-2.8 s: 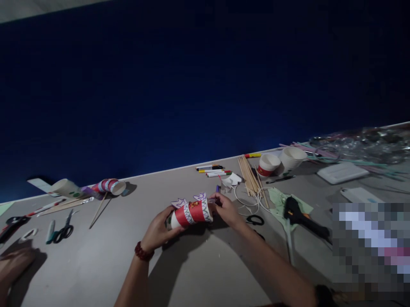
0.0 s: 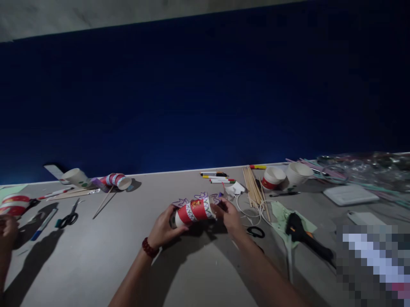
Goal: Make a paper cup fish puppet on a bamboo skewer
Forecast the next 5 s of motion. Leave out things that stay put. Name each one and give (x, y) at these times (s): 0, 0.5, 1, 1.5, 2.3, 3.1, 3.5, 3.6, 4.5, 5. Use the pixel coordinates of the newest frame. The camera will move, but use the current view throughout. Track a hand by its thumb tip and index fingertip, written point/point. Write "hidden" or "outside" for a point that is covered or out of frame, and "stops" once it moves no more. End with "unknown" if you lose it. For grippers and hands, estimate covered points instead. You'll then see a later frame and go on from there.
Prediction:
red and white paper cup fish: (194, 211) (192, 220) (193, 223) (198, 217) (198, 227) (200, 226) (202, 225) (202, 225) (203, 222) (202, 221)
left hand: (187, 228)/(182, 209) (174, 217)/(183, 209) (207, 197)/(205, 193) (195, 196)/(197, 197) (193, 196)/(198, 200) (192, 196)/(198, 199) (195, 194)/(199, 196) (195, 193)/(199, 196) (198, 191)/(197, 193) (197, 190)/(196, 195)
right hand: (212, 203)/(213, 203) (213, 202)/(214, 205) (208, 203)/(213, 206) (205, 198)/(207, 201) (209, 199)/(209, 204) (212, 197)/(209, 202) (211, 195)/(212, 196) stops

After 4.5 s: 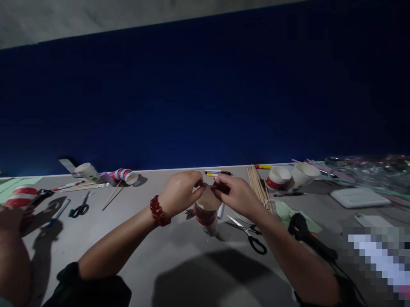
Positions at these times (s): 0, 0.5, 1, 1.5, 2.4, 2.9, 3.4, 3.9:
red and white paper cup fish: (206, 215) (206, 214) (207, 214) (207, 214) (211, 223) stops
left hand: (202, 186)/(201, 187) (201, 185)/(201, 190) (201, 186)/(200, 189) (199, 189)/(201, 191) (202, 193)/(206, 195) (202, 193)/(204, 194) (210, 192)/(212, 195) (208, 191)/(211, 196)
right hand: (215, 190)/(217, 192) (214, 189)/(217, 193) (215, 188)/(217, 191) (216, 189)/(218, 191) (218, 194)/(213, 200) (221, 194)/(223, 195) (218, 194)/(221, 197) (222, 198)/(220, 200)

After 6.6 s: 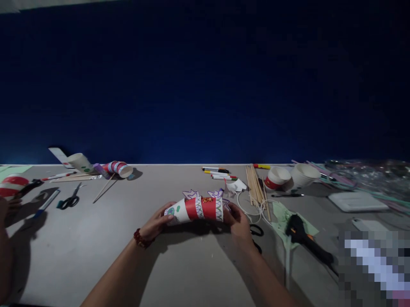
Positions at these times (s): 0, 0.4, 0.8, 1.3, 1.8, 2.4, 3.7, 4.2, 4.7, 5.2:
red and white paper cup fish: (194, 209) (194, 205) (196, 205) (195, 201) (185, 192) (189, 196) (185, 199) (174, 203) (176, 210) (175, 212)
large black-handled scissors: (254, 235) (254, 235) (254, 235) (254, 235) (254, 235) (239, 229) (246, 233) (246, 233) (244, 233) (261, 220)
bamboo skewer: hidden hidden hidden hidden hidden hidden (267, 197) (243, 210) stops
short curved white string: hidden hidden hidden hidden hidden hidden hidden (263, 237) (257, 238) (249, 240)
left hand: (173, 215)/(179, 205) (163, 210)/(175, 199) (171, 215)/(173, 198) (175, 213)/(175, 200) (168, 207)/(165, 195) (172, 211)/(167, 196) (168, 220)/(179, 201) (167, 229)/(180, 212) (170, 213)/(176, 208) (169, 214)/(175, 209)

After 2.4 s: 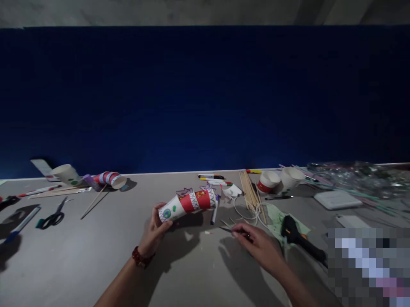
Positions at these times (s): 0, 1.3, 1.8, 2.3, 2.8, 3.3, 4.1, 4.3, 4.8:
red and white paper cup fish: (188, 204) (184, 207) (174, 211) (175, 219) (174, 221) (171, 217) (175, 219) stops
large black-handled scissors: (240, 233) (245, 238) (245, 238) (243, 238) (258, 222) (245, 235) (213, 258) (211, 255) (220, 244)
bamboo skewer: hidden (261, 200) (242, 213) stops
short curved white string: hidden hidden (262, 240) (256, 241) (250, 243) (229, 289) stops
left hand: (171, 220)/(165, 205) (168, 230)/(178, 209) (168, 239)/(180, 221) (169, 223)/(174, 218) (168, 224)/(173, 218) (163, 220)/(173, 216) (171, 219)/(178, 214) stops
right hand: (233, 232)/(231, 234) (255, 190)/(260, 192) (241, 213)/(241, 213) (255, 248)/(244, 238) (274, 230)/(258, 215) (257, 246)/(240, 226) (219, 263)/(207, 259) (212, 258)/(199, 255) (216, 237)/(206, 240)

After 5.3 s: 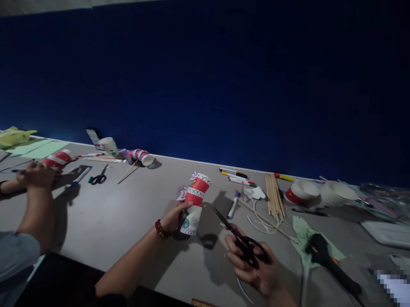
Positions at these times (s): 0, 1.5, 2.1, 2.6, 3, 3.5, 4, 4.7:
red and white paper cup fish: (194, 203) (203, 222) (198, 228) (199, 227) (201, 205) (205, 201) (208, 201) (209, 188)
large black-handled scissors: (241, 240) (227, 225) (239, 234) (250, 224) (257, 216) (236, 224) (230, 220) (232, 208)
left hand: (194, 203)/(197, 202) (193, 216)/(212, 223) (184, 225)/(205, 233) (186, 221)/(208, 233) (195, 206)/(204, 205) (205, 197)/(208, 198) (208, 198)/(211, 197) (211, 187)/(211, 182)
right hand: (256, 245)/(235, 230) (225, 218)/(221, 211) (235, 224)/(226, 224) unknown

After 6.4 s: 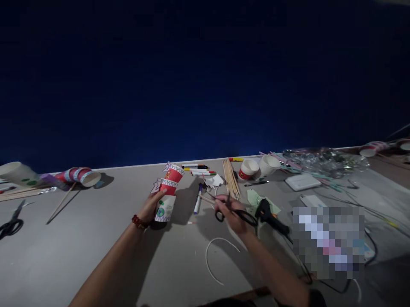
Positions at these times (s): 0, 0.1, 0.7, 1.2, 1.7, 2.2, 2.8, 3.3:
red and white paper cup fish: (168, 192) (168, 192) (167, 191) (169, 195) (170, 200) (172, 203) (169, 206) (169, 207)
large black-handled scissors: (232, 211) (253, 219) (279, 227) (231, 219) (195, 215) (196, 216) (194, 224) (193, 224)
black hot glue gun: (270, 217) (270, 217) (272, 211) (268, 208) stops
left hand: (168, 190)/(172, 191) (168, 190)/(172, 190) (167, 189)/(170, 188) (170, 191)/(173, 191) (167, 198)/(173, 198) (171, 200)/(175, 201) (168, 204)/(174, 198) (169, 204)/(175, 200)
right hand: (218, 201)/(215, 203) (242, 207)/(237, 208) (266, 212)/(266, 223) (216, 206)/(216, 214) (180, 208)/(180, 212) (181, 210)/(180, 214) (178, 215)/(179, 221) (178, 215)/(179, 221)

